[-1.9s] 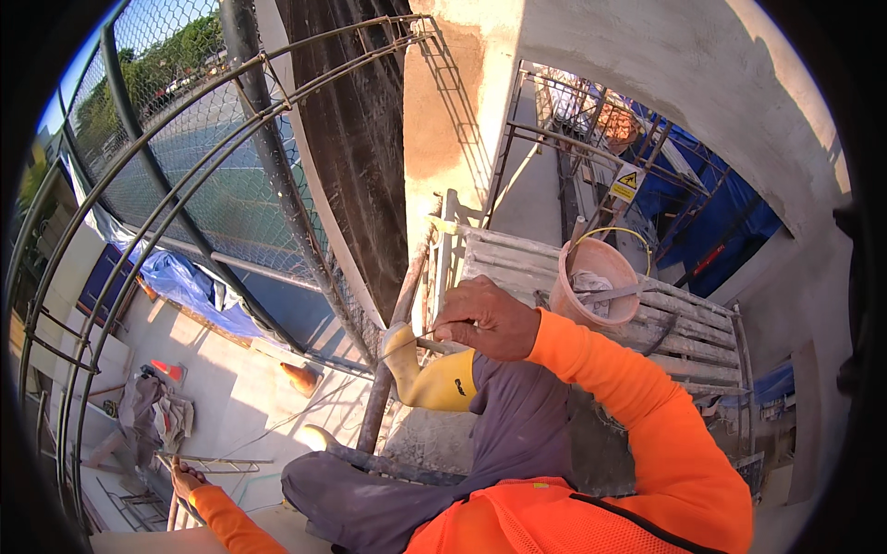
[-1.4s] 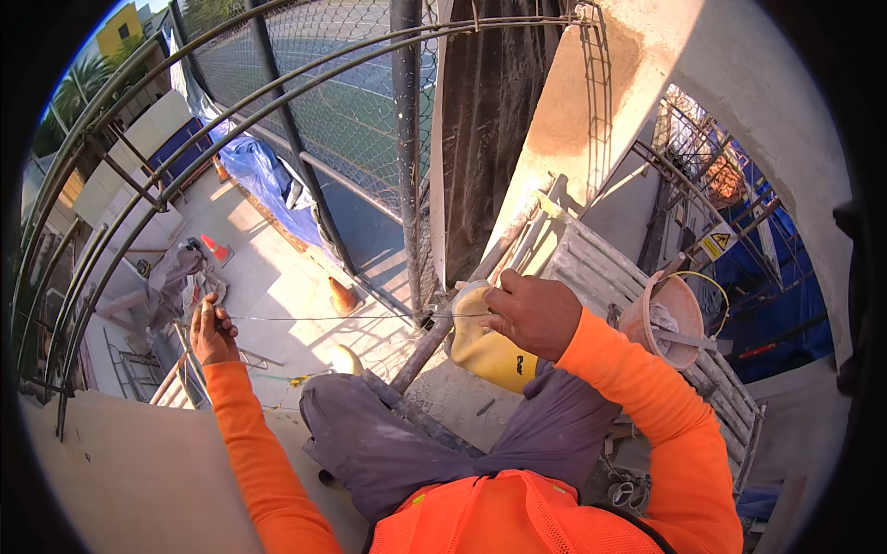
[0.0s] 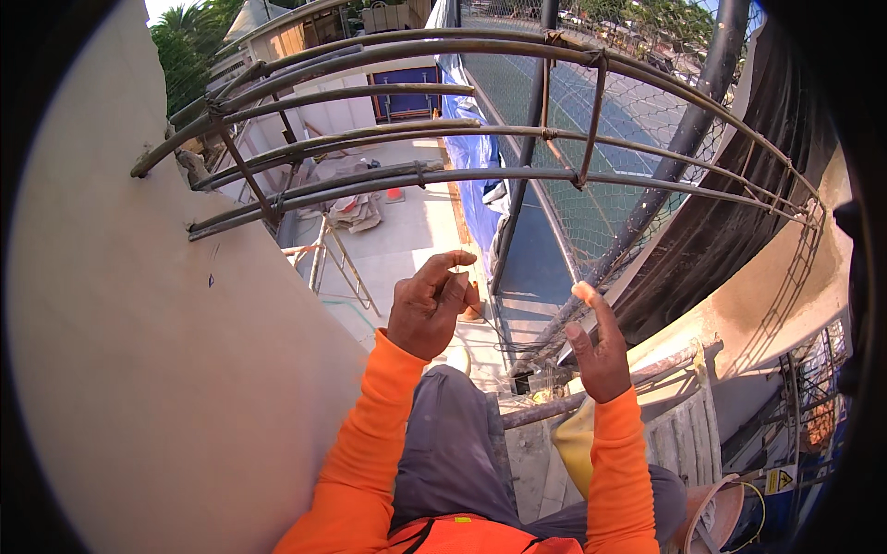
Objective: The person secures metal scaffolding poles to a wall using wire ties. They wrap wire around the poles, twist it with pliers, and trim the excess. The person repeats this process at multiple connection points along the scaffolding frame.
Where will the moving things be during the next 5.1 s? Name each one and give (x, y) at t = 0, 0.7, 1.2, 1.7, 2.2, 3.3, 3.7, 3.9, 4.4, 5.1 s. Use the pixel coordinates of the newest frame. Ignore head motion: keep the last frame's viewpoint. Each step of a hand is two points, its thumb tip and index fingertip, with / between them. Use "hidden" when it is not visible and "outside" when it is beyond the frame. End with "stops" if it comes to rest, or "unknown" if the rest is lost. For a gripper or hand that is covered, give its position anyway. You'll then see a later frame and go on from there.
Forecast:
coil of thin dark tie wire: (478, 277) (472, 185) hidden hidden hidden hidden hidden hidden (467, 144) (466, 152)
left hand: (462, 276)/(468, 260) (444, 171)/(419, 123) (436, 150)/(441, 109) (459, 169)/(453, 122) (459, 166)/(449, 123) (344, 140)/(369, 117) (375, 124)/(368, 103) (376, 128)/(365, 105) (382, 137)/(368, 103) (401, 123)/(425, 110)
right hand: (567, 327)/(575, 290) (473, 163)/(454, 153) (466, 132)/(454, 124) (476, 140)/(464, 119) (466, 138)/(454, 119) (477, 107)/(460, 121) (448, 119)/(456, 127) (436, 118)/(451, 129) (446, 158)/(440, 133) (443, 161)/(432, 154)

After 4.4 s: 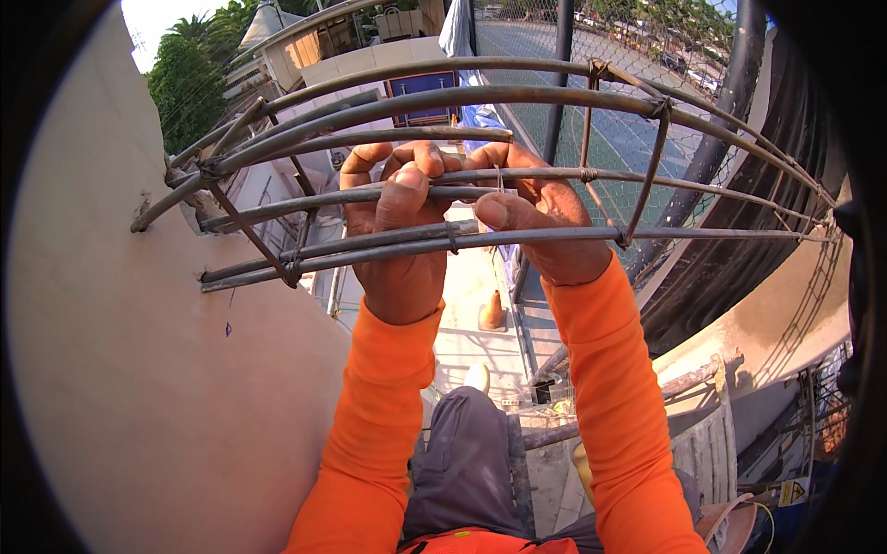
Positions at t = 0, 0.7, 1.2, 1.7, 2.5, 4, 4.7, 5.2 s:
coil of thin dark tie wire: (499, 187) (495, 193) (496, 195) (496, 197) (501, 221) (482, 195) (486, 327) (486, 327)
left hand: (404, 179)/(387, 136) (426, 161)/(450, 142) (449, 167)/(471, 146) (427, 152)/(462, 149) (472, 167)/(477, 169) (452, 158)/(462, 168) (378, 153)/(418, 130) unknown
right hand: (476, 205)/(467, 167) (473, 205)/(459, 190) (480, 194)/(480, 185) (497, 214)/(501, 191) (499, 194)/(506, 179) (469, 201)/(491, 187) (536, 290)/(529, 266) (659, 480)/(676, 474)

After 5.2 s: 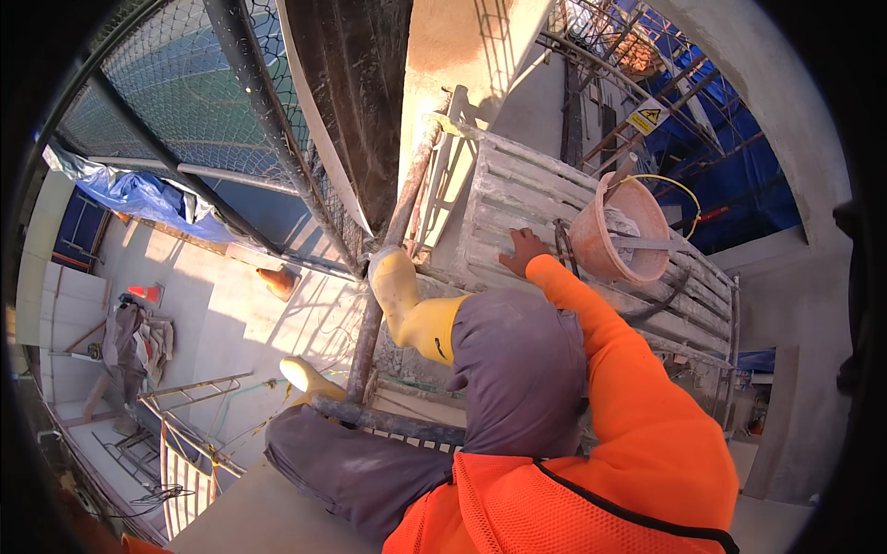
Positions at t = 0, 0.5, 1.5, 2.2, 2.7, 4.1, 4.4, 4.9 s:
steel pincer pliers with orange-marked handles: (564, 244) (562, 243) (298, 371) (167, 547) (134, 542) (82, 506) hidden (82, 501)
right hand: (502, 258)/(512, 233) (555, 269)/(560, 258) (365, 323)/(348, 325) (228, 510)/(210, 517) (207, 513)/(176, 524) (142, 483)/(123, 492) (136, 488)/(120, 489) (194, 509)/(119, 444)

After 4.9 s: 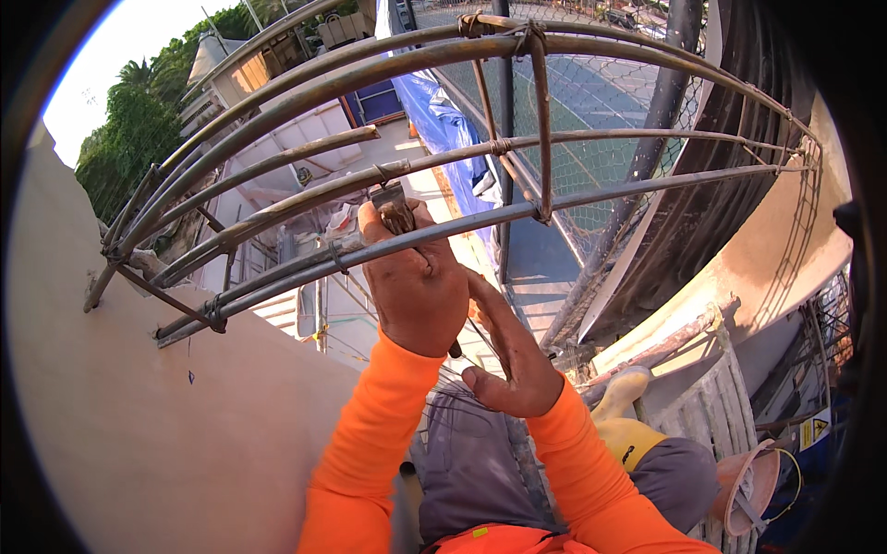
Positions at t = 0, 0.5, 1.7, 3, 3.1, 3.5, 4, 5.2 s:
steel pincer pliers with orange-marked handles: (409, 247) (429, 283) (424, 267) (440, 286) (459, 293) (461, 310) (433, 288) (528, 383)
coil of thin dark tie wire: (446, 402) (446, 402) (446, 402) (446, 402) (481, 421) (477, 415) (472, 408) hidden
left hand: (426, 214)/(410, 206) (469, 241)/(467, 240) (448, 210)/(464, 231) (446, 244)/(485, 243) (446, 221)/(481, 233) (424, 244)/(448, 237) (404, 212)/(416, 225) (487, 304)/(498, 299)
right hand: (469, 374)/(465, 274) (468, 354)/(426, 347) (462, 336)/(486, 272) (453, 378)/(436, 368) (448, 375)/(450, 332) (424, 375)/(416, 355) (415, 371)/(418, 335) (555, 425)/(545, 398)

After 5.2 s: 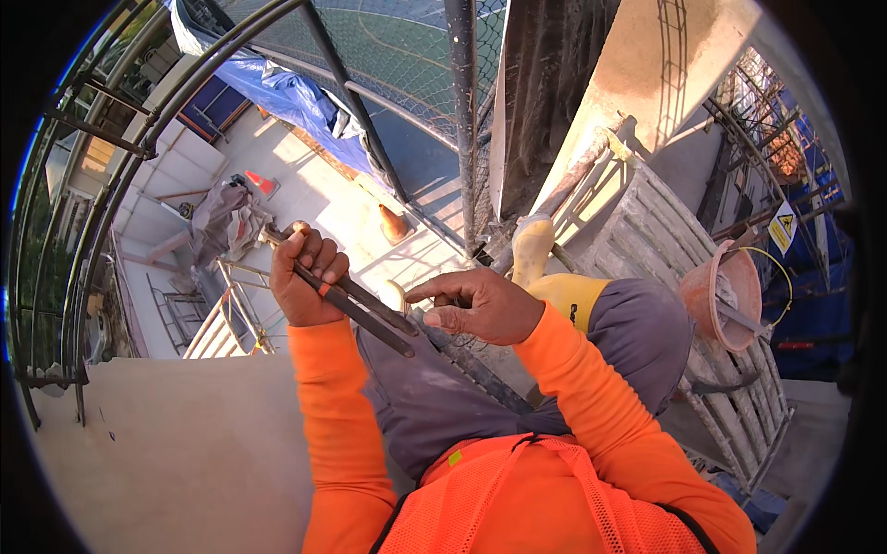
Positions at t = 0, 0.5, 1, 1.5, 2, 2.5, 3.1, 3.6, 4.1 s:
steel pincer pliers with orange-marked handles: (335, 291) (337, 293) (420, 313) (459, 297) (481, 271) (484, 265) (626, 261) (626, 261) hidden
coil of thin dark tie wire: hidden hidden hidden hidden hidden (400, 279) (341, 288) (239, 298) (152, 279)
left hand: (292, 234)/(301, 224) (311, 237)/(316, 224) (344, 242)/(385, 236) (399, 253)/(417, 261) (417, 240)/(426, 273) (354, 219)/(374, 253) (296, 261)/(321, 281) (218, 289)/(241, 282) (131, 311)/(119, 313)
right hand: (426, 317)/(409, 293) (454, 375)/(451, 382) (436, 379)/(441, 368) (462, 348)/(473, 316) (489, 319)/(490, 288) (487, 311)/(471, 299) (560, 212)/(572, 210) (271, 290)/(264, 293) (188, 274)/(178, 267)

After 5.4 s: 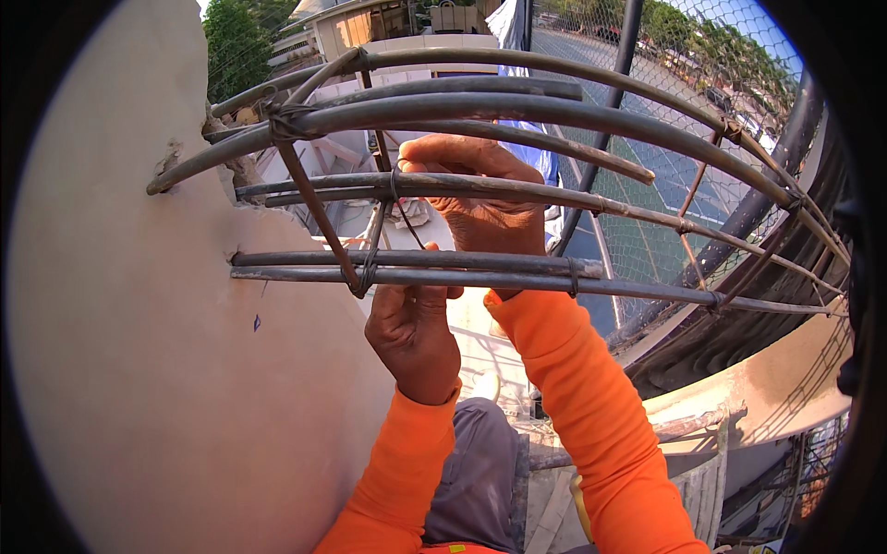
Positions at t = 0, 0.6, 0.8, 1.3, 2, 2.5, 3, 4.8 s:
coil of thin dark tie wire: (413, 231) (392, 201) (392, 203) (392, 198) (387, 200) (368, 200) (353, 203) (356, 308)
left hand: (436, 273)/(429, 250) (340, 184)/(329, 168) (371, 220)/(351, 181) (298, 165)/(353, 146) (352, 212)/(355, 147) (344, 181)/(351, 156) (338, 201)/(350, 159) (294, 149)/(344, 134)
right hand: (404, 186)/(410, 148) (390, 209)/(415, 181) (387, 204)/(419, 193) (397, 210)/(417, 196) (358, 253)/(402, 187) (361, 247)/(392, 185) (396, 221)/(398, 189) (650, 502)/(664, 525)

